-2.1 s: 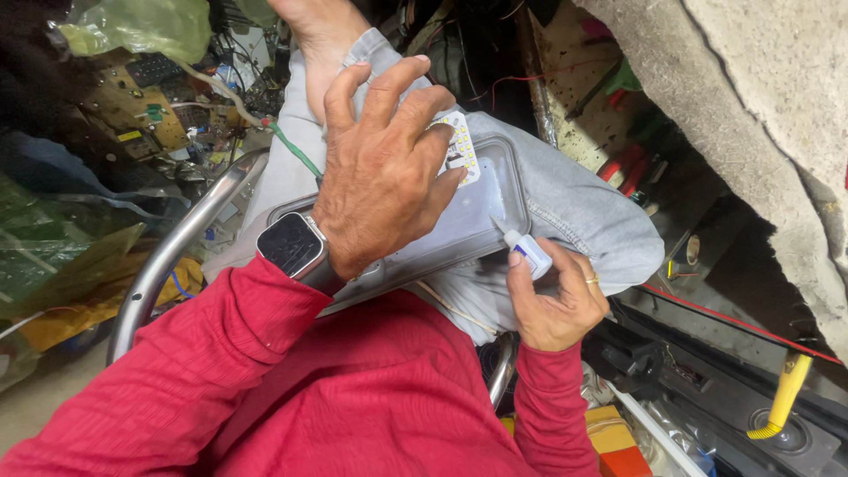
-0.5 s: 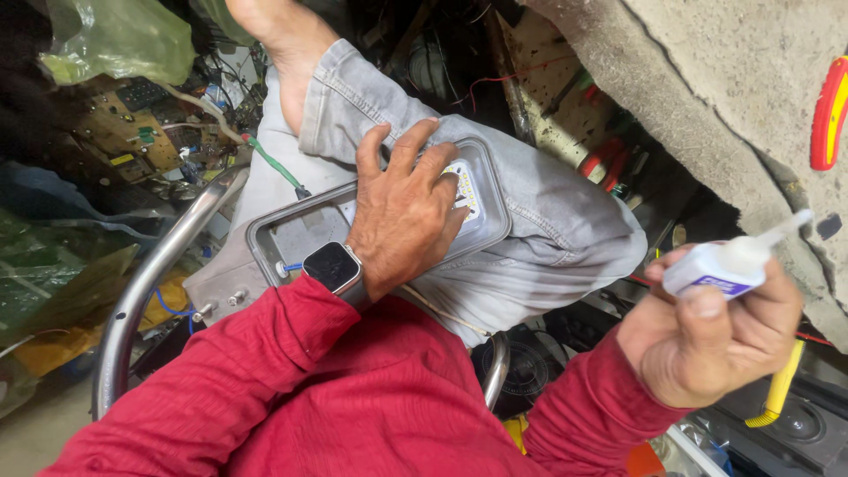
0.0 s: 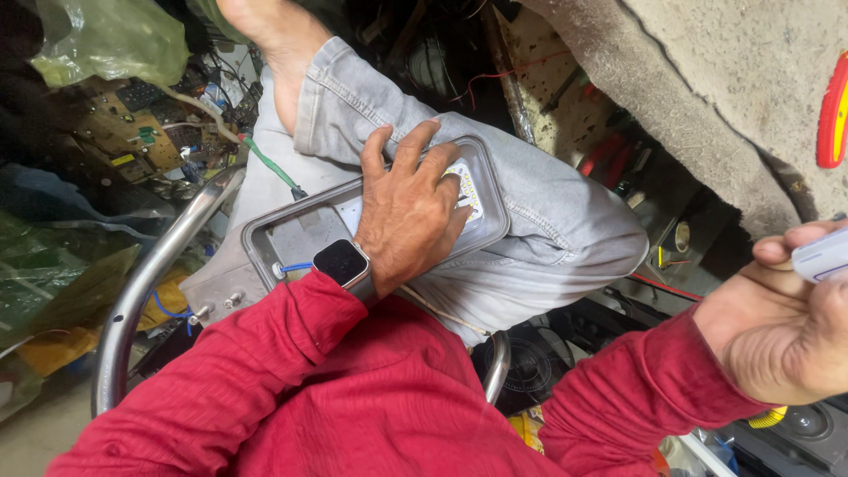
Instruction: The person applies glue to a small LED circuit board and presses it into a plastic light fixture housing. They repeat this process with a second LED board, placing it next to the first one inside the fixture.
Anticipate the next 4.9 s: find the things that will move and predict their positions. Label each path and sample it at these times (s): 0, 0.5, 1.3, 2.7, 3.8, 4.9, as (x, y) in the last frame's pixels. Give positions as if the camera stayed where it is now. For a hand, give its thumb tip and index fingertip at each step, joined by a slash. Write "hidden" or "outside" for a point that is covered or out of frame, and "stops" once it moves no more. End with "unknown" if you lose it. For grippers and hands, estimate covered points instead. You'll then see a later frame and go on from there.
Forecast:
white glue bottle with purple label: (824, 256) (817, 236) hidden outside stops
white square LED board: (460, 193) (459, 193) (460, 192) (444, 193) (444, 204) (443, 207)
gray light fixture housing: (368, 224) (368, 224) (368, 224) (368, 224) (373, 252) (367, 256)
left hand: (465, 213)/(449, 187) (464, 212)/(449, 186) (465, 212)/(448, 192) (448, 183)/(440, 136) (409, 173)/(424, 150) (423, 184)/(426, 158)
right hand: (841, 285)/(836, 257) (846, 270)/(829, 242) outside (741, 183)/(787, 163) (436, 257)/(460, 223) (400, 268)/(433, 218)

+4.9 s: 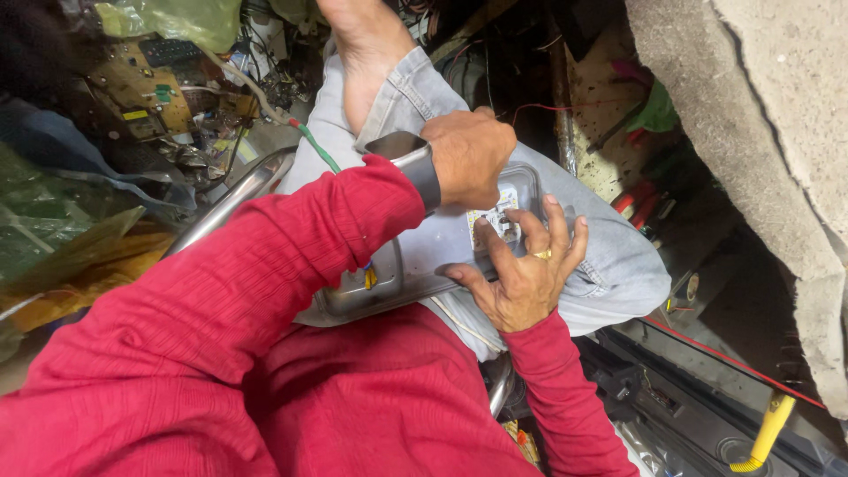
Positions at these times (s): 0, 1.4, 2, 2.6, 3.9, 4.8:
white square LED board: (493, 217) (491, 220) (489, 223) (490, 221) (529, 105) (524, 102)
gray light fixture housing: (421, 252) (422, 254) (420, 256) (422, 256) (455, 183) (451, 184)
left hand: (477, 192)/(482, 167) (468, 195)/(484, 171) (473, 197)/(485, 175) (466, 199)/(479, 177) (507, 105)/(495, 64) (506, 96)/(482, 77)
right hand: (441, 269)/(481, 226) (452, 279)/(498, 243) (483, 279)/(490, 238) (485, 276)/(492, 235) (533, 139)/(558, 114) (513, 124)/(590, 95)

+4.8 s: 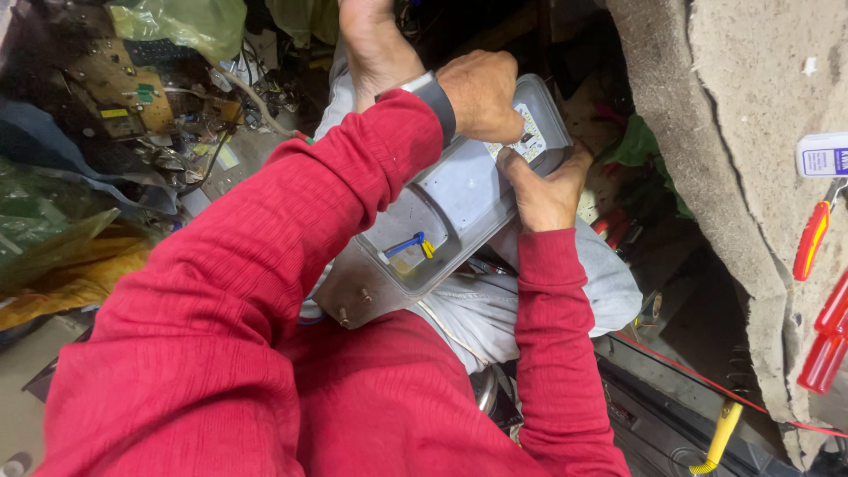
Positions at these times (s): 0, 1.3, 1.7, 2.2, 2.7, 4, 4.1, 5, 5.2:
left hand: (503, 130)/(482, 112) (499, 137)/(487, 105) (500, 133)/(493, 98) (500, 131)/(491, 96) (498, 130)/(486, 99) stops
right hand: (507, 155)/(574, 134) (506, 148)/(576, 128) (529, 152)/(551, 136) (524, 152)/(557, 130) (523, 152)/(555, 131) stops

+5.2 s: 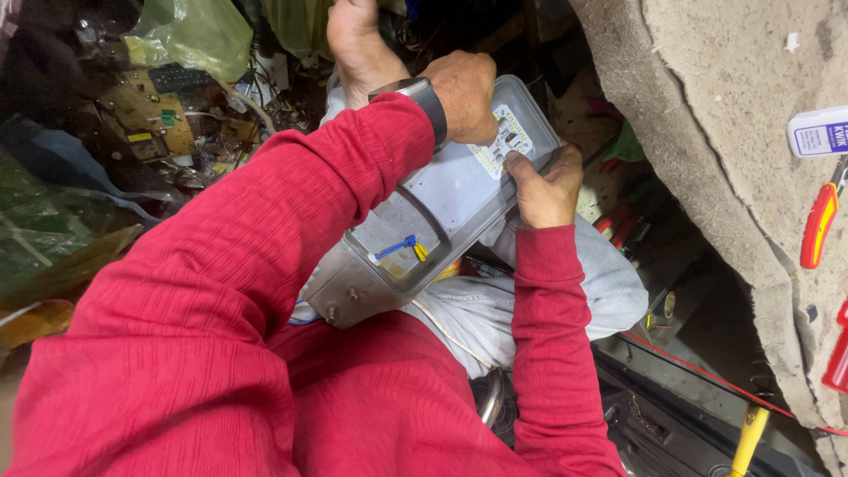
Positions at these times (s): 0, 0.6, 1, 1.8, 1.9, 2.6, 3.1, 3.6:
right hand: (512, 156)/(540, 136) (511, 155)/(539, 132) (521, 151)/(539, 129) (522, 138)/(536, 132) (523, 135)/(535, 134) (567, 177)/(548, 159) (732, 271)/(751, 268) (486, 195)/(538, 150)

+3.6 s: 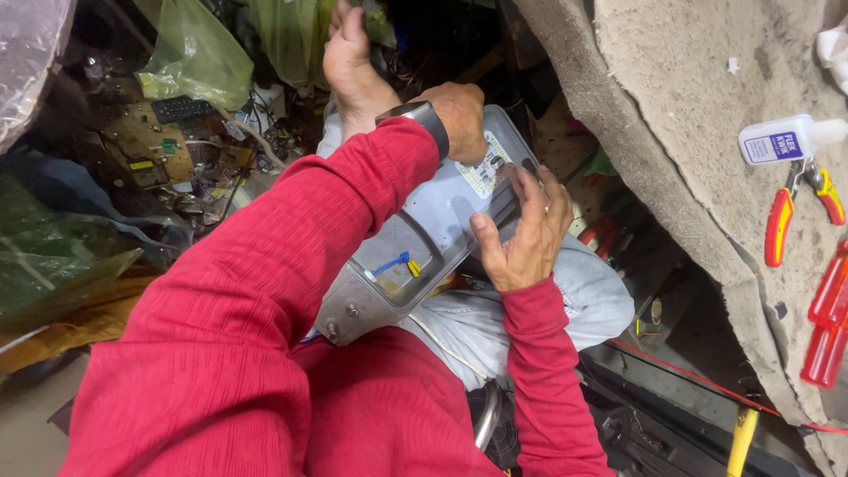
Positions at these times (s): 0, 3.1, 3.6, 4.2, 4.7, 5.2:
white square LED board: hidden hidden (580, 216) (493, 239) (483, 230) (472, 231)
left hand: (471, 155)/(460, 131) (478, 78)/(470, 53) (488, 121)/(483, 117) (471, 229)/(485, 194) (456, 222)/(475, 192) (451, 219)/(459, 195)
right hand: (474, 213)/(521, 170) outside (558, 240)/(646, 224) (485, 269)/(543, 229) (474, 270)/(514, 230) (463, 268)/(498, 235)

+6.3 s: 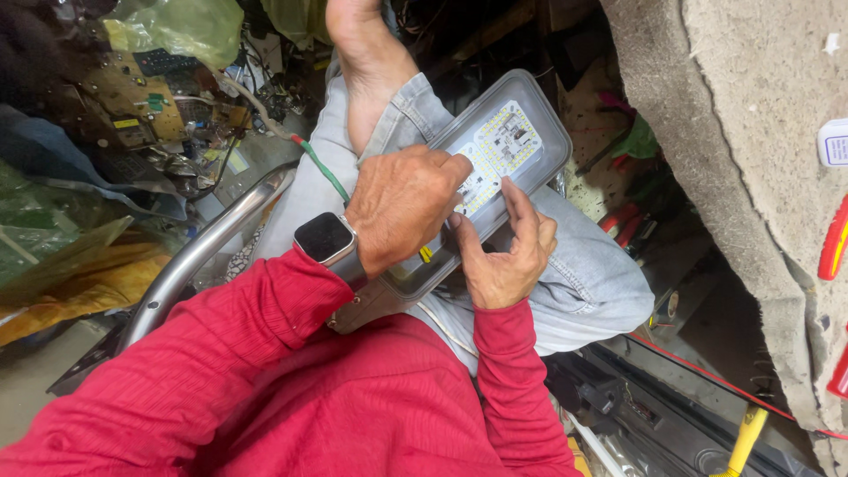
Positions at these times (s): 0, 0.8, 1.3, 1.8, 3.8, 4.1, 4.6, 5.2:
white glue bottle with purple label: (835, 143) (835, 143) (835, 143) (835, 143) outside (579, 248) (547, 212) (524, 202)
white square LED board: (470, 180) (473, 178) (475, 177) (474, 179) (471, 174) (436, 129) (443, 146) (443, 153)
left hand: (454, 199)/(452, 182) (455, 204)/(451, 196) (453, 204)/(453, 196) (453, 204)/(453, 195) (453, 200)/(453, 194) (429, 168)/(415, 148) (437, 166)/(413, 134) (441, 173)/(416, 140)
right hand: (457, 224)/(508, 183) (459, 223)/(492, 193) (461, 222)/(489, 193) (460, 220)/(488, 194) outside (550, 240)/(584, 221) (529, 210)/(558, 189) (517, 201)/(536, 178)

